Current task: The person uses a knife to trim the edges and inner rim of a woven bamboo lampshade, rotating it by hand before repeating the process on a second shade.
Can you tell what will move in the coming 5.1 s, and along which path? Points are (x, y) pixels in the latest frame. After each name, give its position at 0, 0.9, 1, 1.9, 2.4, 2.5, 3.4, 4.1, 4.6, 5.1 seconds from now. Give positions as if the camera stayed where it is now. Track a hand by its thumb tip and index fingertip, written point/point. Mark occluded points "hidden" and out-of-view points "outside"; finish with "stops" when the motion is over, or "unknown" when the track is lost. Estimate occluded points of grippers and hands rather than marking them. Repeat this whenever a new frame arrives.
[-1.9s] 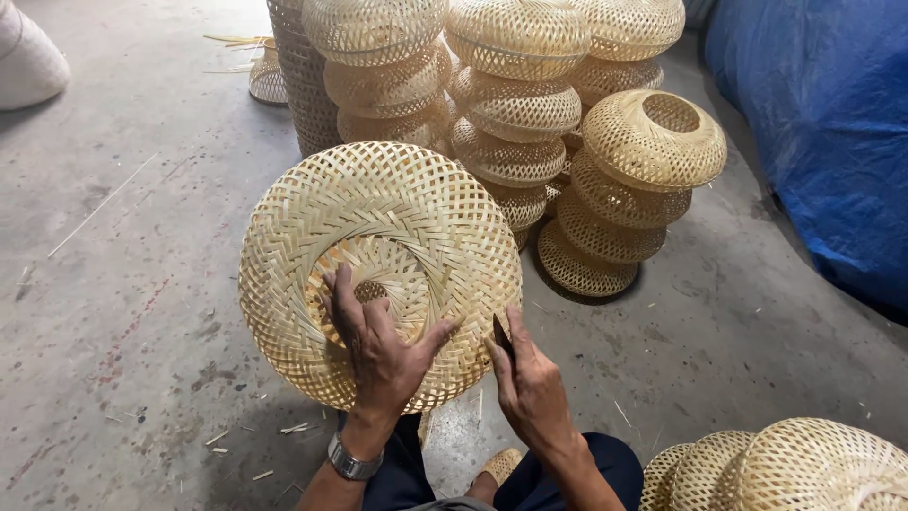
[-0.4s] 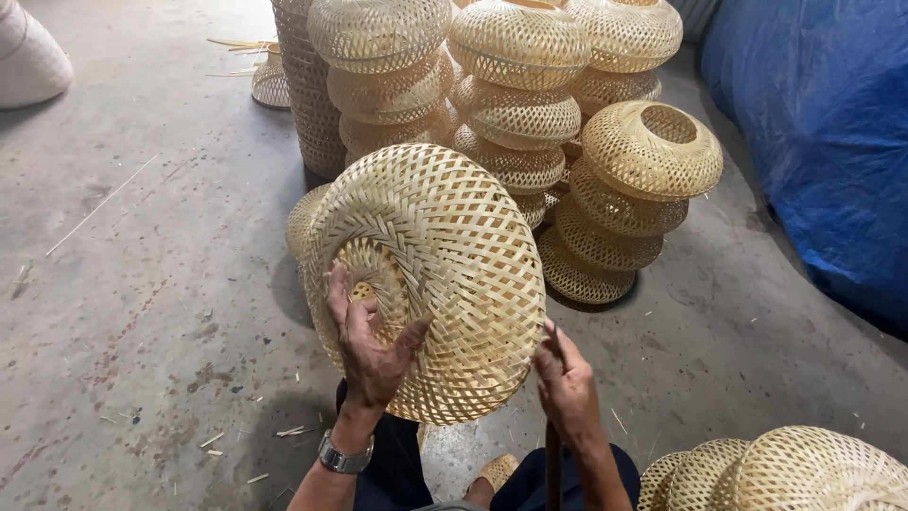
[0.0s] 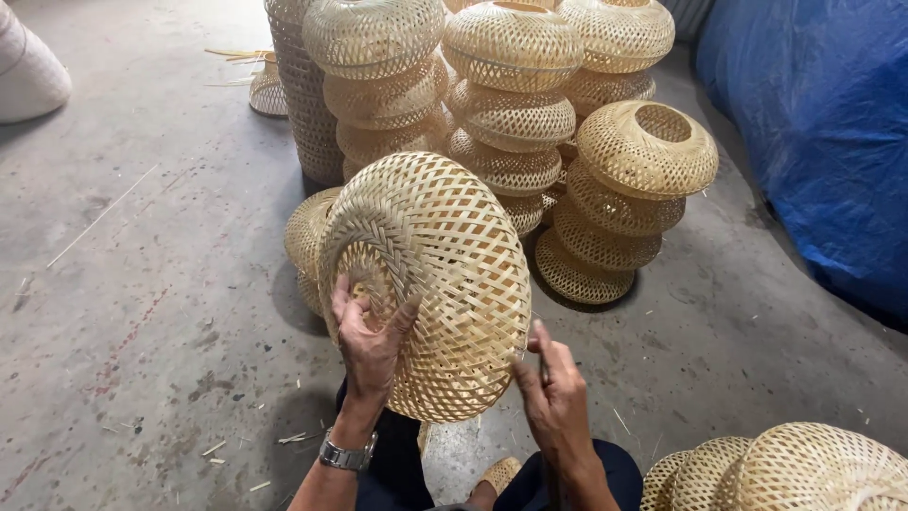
round woven bamboo lampshade: (423, 287) (403, 293) (397, 293) (411, 287) (403, 291) (405, 296) (404, 304) (412, 311) (413, 313) (396, 295)
knife with long wooden handle: (546, 412) (536, 383) (534, 372) (518, 410) (538, 389) (534, 377) (514, 379) (513, 374) (553, 415) (546, 393)
left hand: (416, 308)/(390, 293) (421, 315)/(372, 306) (423, 313)/(370, 308) (402, 309)/(366, 281) (410, 311)/(357, 293) (408, 314)/(358, 298) (423, 319)/(382, 313) (435, 330)/(393, 319) (430, 326)/(398, 318) (458, 350)/(395, 308)
right hand: (514, 363)/(534, 324) (490, 343)/(505, 310) (506, 341)/(515, 303) (479, 367)/(497, 319) (497, 345)/(509, 314) (494, 339)/(505, 309) (481, 342)/(491, 317) (479, 344)/(489, 329) (518, 335)/(538, 311) (535, 363)/(535, 330)

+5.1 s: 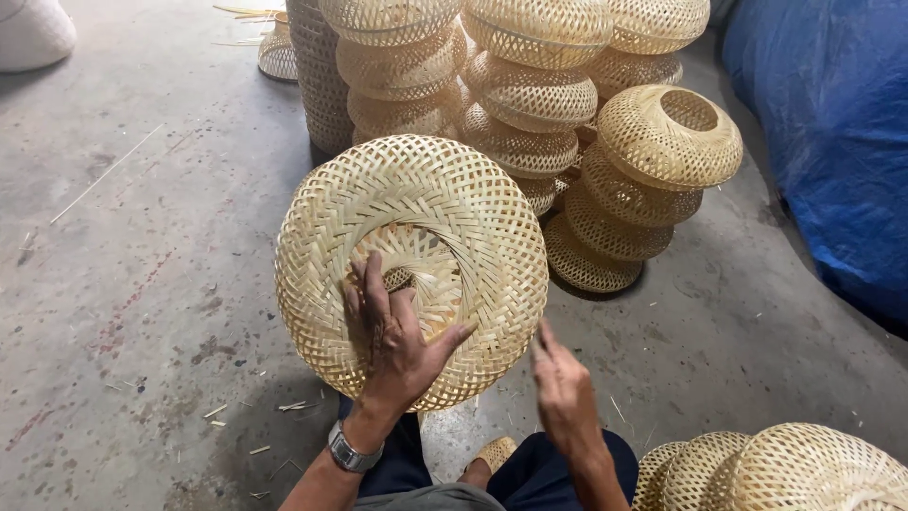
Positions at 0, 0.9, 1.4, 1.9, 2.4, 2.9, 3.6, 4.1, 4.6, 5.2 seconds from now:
round woven bamboo lampshade: (411, 273) (406, 274) (427, 270) (421, 276) (419, 271) (406, 261) (417, 279) (448, 283) (441, 267) (447, 255)
knife with long wooden handle: (556, 380) (520, 380) (531, 373) (574, 393) (571, 375) (530, 365) (577, 405) (559, 409) (573, 391) (575, 384)
left hand: (472, 332)/(410, 286) (473, 340)/(415, 299) (478, 347)/(427, 300) (470, 347)/(417, 294) (467, 352)/(420, 295) (475, 350)/(431, 310) (453, 346)/(402, 304) (423, 311)/(390, 266) (433, 294)/(397, 269) (443, 322)/(387, 249)
right hand: (548, 350)/(548, 317) (493, 347)/(500, 306) (509, 340)/(510, 307) (522, 360)/(528, 304) (534, 332)/(535, 295) (493, 337)/(517, 281) (589, 325)/(579, 319) (539, 368)/(551, 323) (531, 343)/(556, 293) (546, 321)/(564, 288)

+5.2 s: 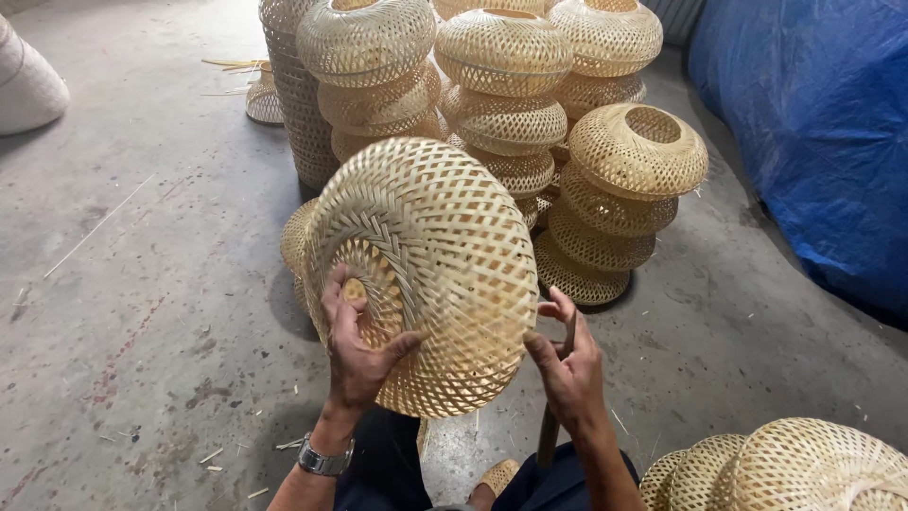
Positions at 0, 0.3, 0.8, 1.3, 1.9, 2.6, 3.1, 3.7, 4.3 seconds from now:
round woven bamboo lampshade: (421, 277) (422, 279) (422, 303) (412, 300) (418, 250) (415, 283) (410, 284) (409, 293) (396, 291)
knife with long wooden handle: (556, 393) (551, 402) (569, 365) (584, 352) (572, 389) (586, 340) (599, 334) (582, 339) (608, 371)
left hand: (421, 342)/(363, 276) (423, 320)/(383, 287) (417, 326)/(377, 298) (418, 326)/(360, 265) (427, 340)/(375, 277) (432, 319)/(377, 270) (434, 323)/(381, 272) (435, 318)/(375, 271) (438, 321)/(375, 288)
right hand: (523, 333)/(539, 300) (514, 335)/(521, 301) (516, 346)/(504, 307) (512, 349)/(513, 327) (535, 337)/(546, 296) (523, 330)/(512, 303) (526, 335)/(523, 312) (524, 336)/(525, 293) (509, 352)/(490, 303)

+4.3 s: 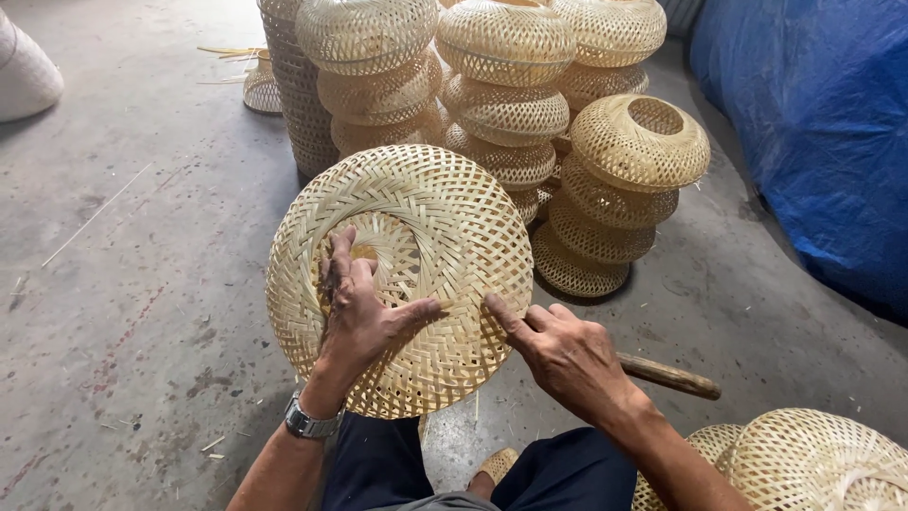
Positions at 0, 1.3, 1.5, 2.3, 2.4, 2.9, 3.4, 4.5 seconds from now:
round woven bamboo lampshade: (400, 280) (378, 269) (381, 280) (420, 277) (415, 274) (418, 253) (402, 278) (446, 301)
knife with long wooden handle: (610, 361) (546, 391) (555, 386) (542, 410) (547, 401) (530, 402) (560, 385) (556, 432)
left hand: (441, 310)/(379, 277) (448, 315)/(386, 283) (441, 316)/(380, 291) (421, 301)/(380, 285) (422, 301)/(381, 282) (439, 308)/(384, 284) (438, 334)/(378, 304) (490, 363)/(424, 324)
right hand: (512, 341)/(493, 293) (487, 336)/(480, 294) (506, 329)/(504, 292) (511, 356)/(516, 322) (515, 344)/(534, 304) (475, 347)/(516, 309) (504, 324)/(553, 280) (528, 388)/(547, 360)

